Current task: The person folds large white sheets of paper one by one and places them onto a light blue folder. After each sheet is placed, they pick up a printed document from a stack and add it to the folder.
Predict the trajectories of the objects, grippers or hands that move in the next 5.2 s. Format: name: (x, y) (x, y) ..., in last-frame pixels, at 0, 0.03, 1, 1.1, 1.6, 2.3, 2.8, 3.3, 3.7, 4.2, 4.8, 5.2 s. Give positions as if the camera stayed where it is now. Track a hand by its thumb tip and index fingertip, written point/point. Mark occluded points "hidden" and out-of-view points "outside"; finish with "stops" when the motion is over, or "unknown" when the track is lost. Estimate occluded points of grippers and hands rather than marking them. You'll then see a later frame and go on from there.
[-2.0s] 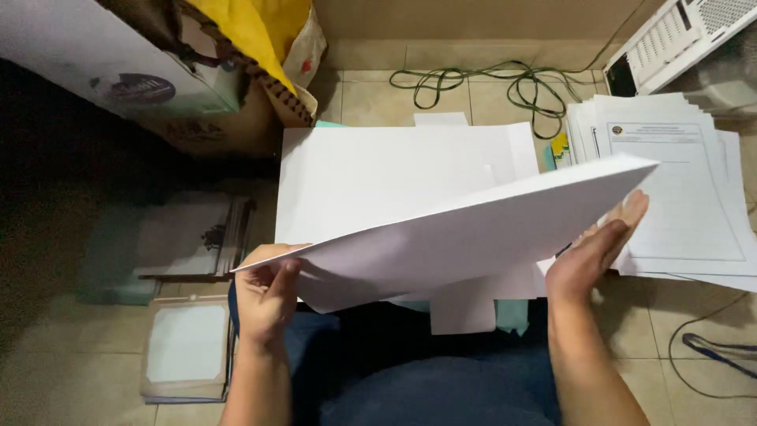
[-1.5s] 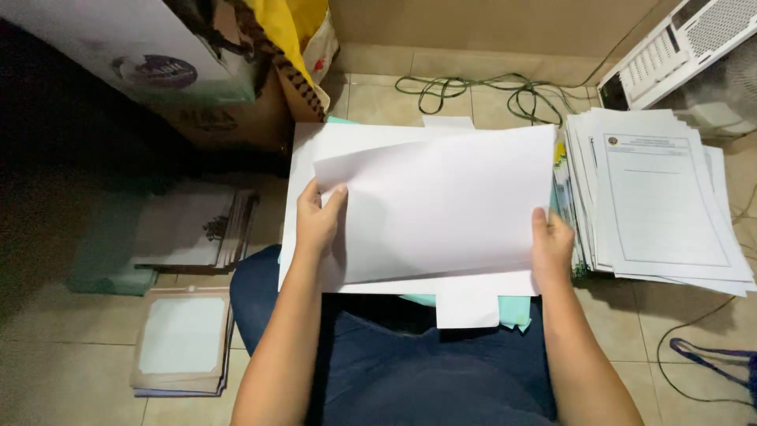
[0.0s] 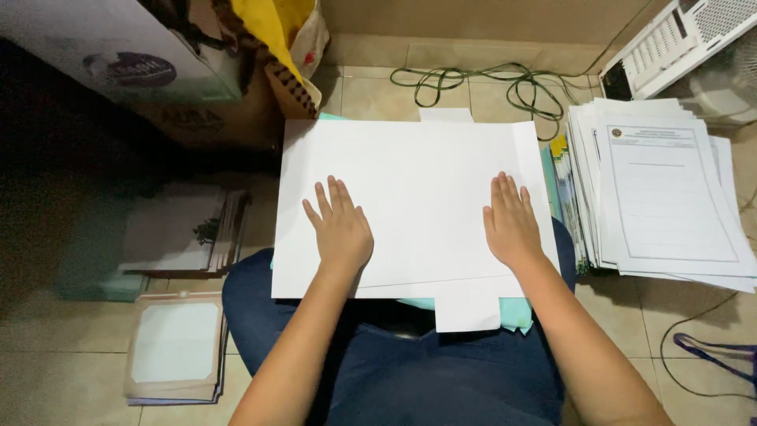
left hand: (359, 209)/(338, 179) (365, 207)/(345, 177) (387, 190)/(379, 161) (377, 189)/(369, 162) (398, 183)/(387, 155) (399, 191)/(396, 162) (375, 183)/(360, 155) (355, 187)/(333, 157) (351, 192)/(338, 163) (376, 192)/(364, 161) (355, 201)/(335, 171) (394, 191)/(386, 162)
right hand: (487, 207)/(498, 179) (481, 204)/(493, 175) (388, 190)/(397, 159) (389, 178)/(393, 147) (404, 182)/(414, 151) (405, 189)/(410, 157) (439, 188)/(445, 159) (467, 177)/(487, 150) (449, 179)/(468, 152) (418, 185)/(424, 154) (451, 176)/(470, 149) (400, 192)/(403, 161)

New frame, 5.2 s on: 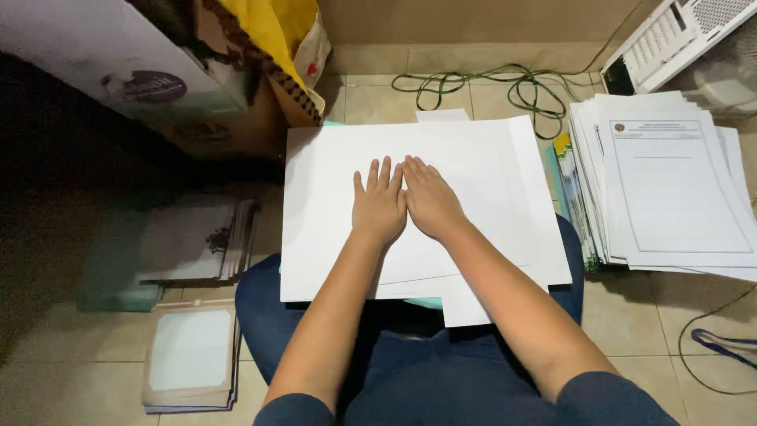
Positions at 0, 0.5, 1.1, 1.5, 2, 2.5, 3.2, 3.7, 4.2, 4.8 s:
white printed paper folder: (416, 204) (422, 199) (417, 201) (419, 202) (503, 186) (557, 156) (674, 180) stops
white printed paper folder: (295, 213) (295, 213) (295, 213) (295, 213) (295, 213) (295, 213) (425, 209) (418, 210) (421, 204) (418, 200)
left hand: (402, 193)/(393, 165) (385, 186)/(376, 158) (367, 266)/(364, 236) (375, 271)/(365, 237) (395, 262)/(409, 224) (484, 269)/(479, 235) (443, 291)/(451, 284) (446, 272)/(440, 239) (440, 267)/(442, 232) (444, 269)/(449, 235)
right hand: (408, 194)/(410, 164) (432, 173)/(449, 144) (495, 260)/(521, 234) (524, 217)/(530, 214) (590, 224)/(540, 210) (614, 244)/(617, 230) (596, 246)/(592, 232) (481, 255)/(485, 231) (459, 241)/(472, 208) (451, 234)/(466, 203)

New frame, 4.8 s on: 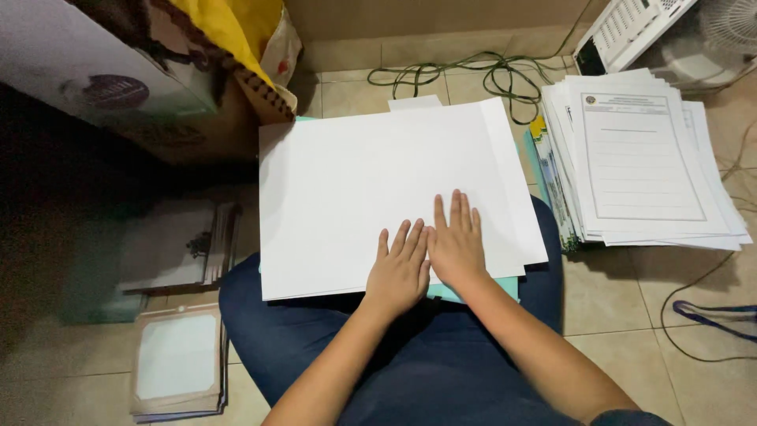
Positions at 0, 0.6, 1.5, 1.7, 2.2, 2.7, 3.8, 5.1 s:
white printed paper folder: (396, 199) (402, 203) (382, 206) (357, 215) (358, 205) (347, 207) (349, 210) (510, 272)
left hand: (427, 266)/(429, 232) (448, 284)/(443, 241) (446, 278)/(451, 238) (420, 288)/(421, 256) (440, 291)/(450, 258) (436, 296)/(454, 263) (440, 303)/(455, 259) (398, 348)/(418, 343)
right hand: (432, 231)/(444, 198) (463, 230)/(480, 198) (513, 247)/(501, 219) (480, 262)/(477, 241) (498, 262)/(485, 234) (453, 218)/(466, 184) (448, 180)/(460, 150) (584, 229)/(572, 217)

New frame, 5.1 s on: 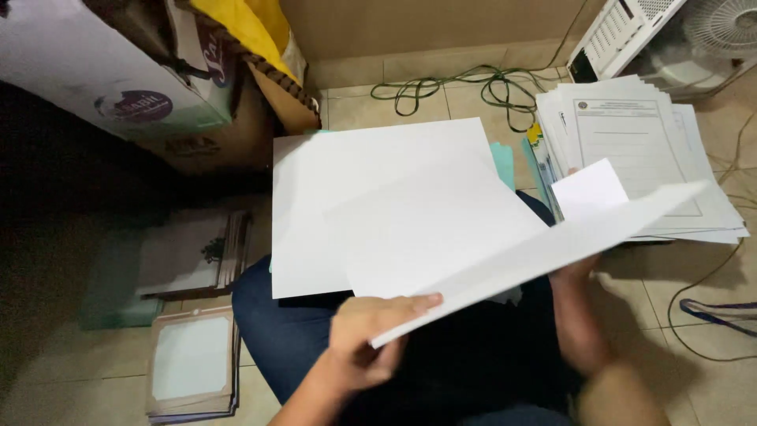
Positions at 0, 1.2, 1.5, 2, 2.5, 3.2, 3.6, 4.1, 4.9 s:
white printed paper folder: (509, 254) (400, 208) (399, 209) (398, 211) (401, 215) (397, 211) stops
left hand: (403, 322)/(421, 313) (383, 198)/(361, 170) (365, 200)/(349, 176) (374, 197)/(361, 173) (380, 196)/(368, 172) (386, 200)/(383, 174) (362, 199)/(352, 173) (341, 200)/(327, 175) (363, 198)/(355, 173)
right hand: (581, 219)/(570, 209) (438, 178)/(456, 149) (424, 182)/(436, 153) (399, 190)/(404, 161) (397, 203)/(397, 173) (392, 196)/(394, 168) (441, 173)/(455, 148) (465, 173)/(479, 146) (433, 182)/(452, 153)

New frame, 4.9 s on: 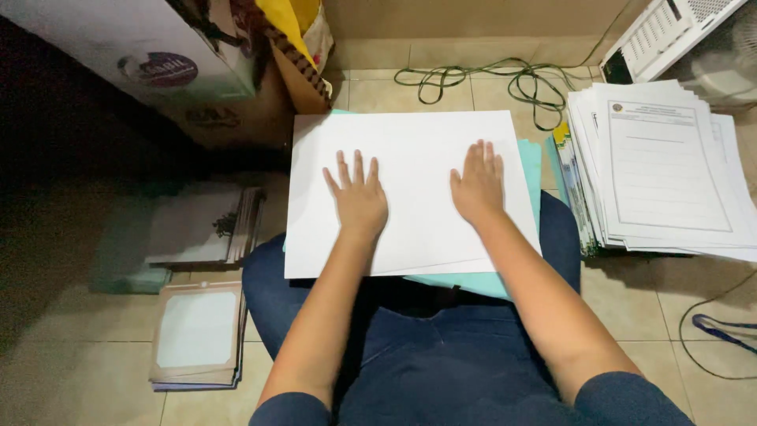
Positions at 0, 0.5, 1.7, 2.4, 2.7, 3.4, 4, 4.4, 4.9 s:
white printed paper folder: (414, 198) (414, 202) (522, 147) (668, 168) stops
white printed paper folder: (300, 196) (300, 196) (300, 196) (300, 196) (410, 192) (399, 199) (387, 214) (397, 227) (396, 224)
left hand: (381, 183)/(375, 157) (359, 196)/(344, 171) (447, 223)/(448, 198) (469, 264)/(467, 220) (471, 270)/(468, 222) (367, 213)/(397, 210) (417, 177)/(410, 150) (417, 174)/(409, 146) (412, 170)/(396, 142)
right hand: (453, 172)/(475, 144) (483, 206)/(499, 176) (556, 248)/(582, 217) (733, 218)/(740, 217) (534, 243)/(545, 242) (497, 247)/(459, 210) (446, 237)/(452, 201) (419, 164)/(427, 132) (436, 203)/(434, 169)

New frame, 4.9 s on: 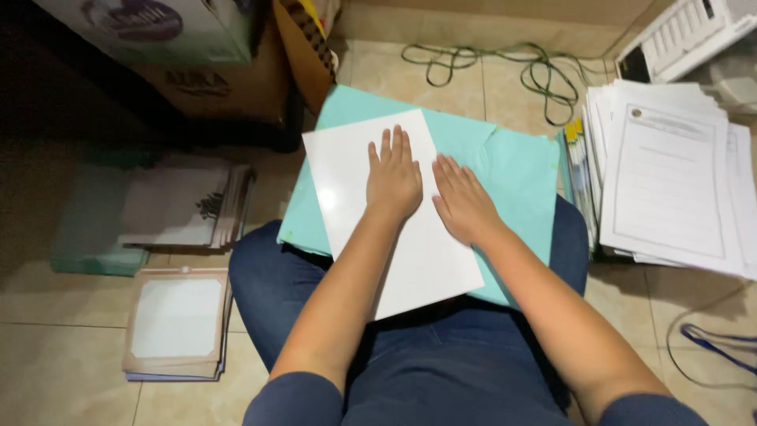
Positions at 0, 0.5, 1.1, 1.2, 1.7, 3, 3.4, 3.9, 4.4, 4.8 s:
white printed paper folder: (393, 215) (390, 212) (391, 207) (391, 215) (391, 217) (392, 206) (397, 197) (457, 183) (649, 148) (697, 161)
left hand: (414, 161)/(400, 129) (418, 162)/(403, 129) (421, 179)/(422, 148) (421, 182)/(422, 151) (429, 135)/(427, 108) (437, 138)/(429, 107) (424, 193)/(432, 182) (440, 224)/(432, 214) (538, 176)/(535, 152) (563, 197)/(567, 189)
right hand: (437, 197)/(438, 161) (452, 242)/(461, 205) (437, 210)/(447, 173) (426, 160)/(431, 126) (461, 260)/(469, 220) (441, 261)/(455, 225) (432, 236)/(452, 196) (450, 260)/(450, 240) (613, 252)/(611, 240) (672, 232)/(651, 242)

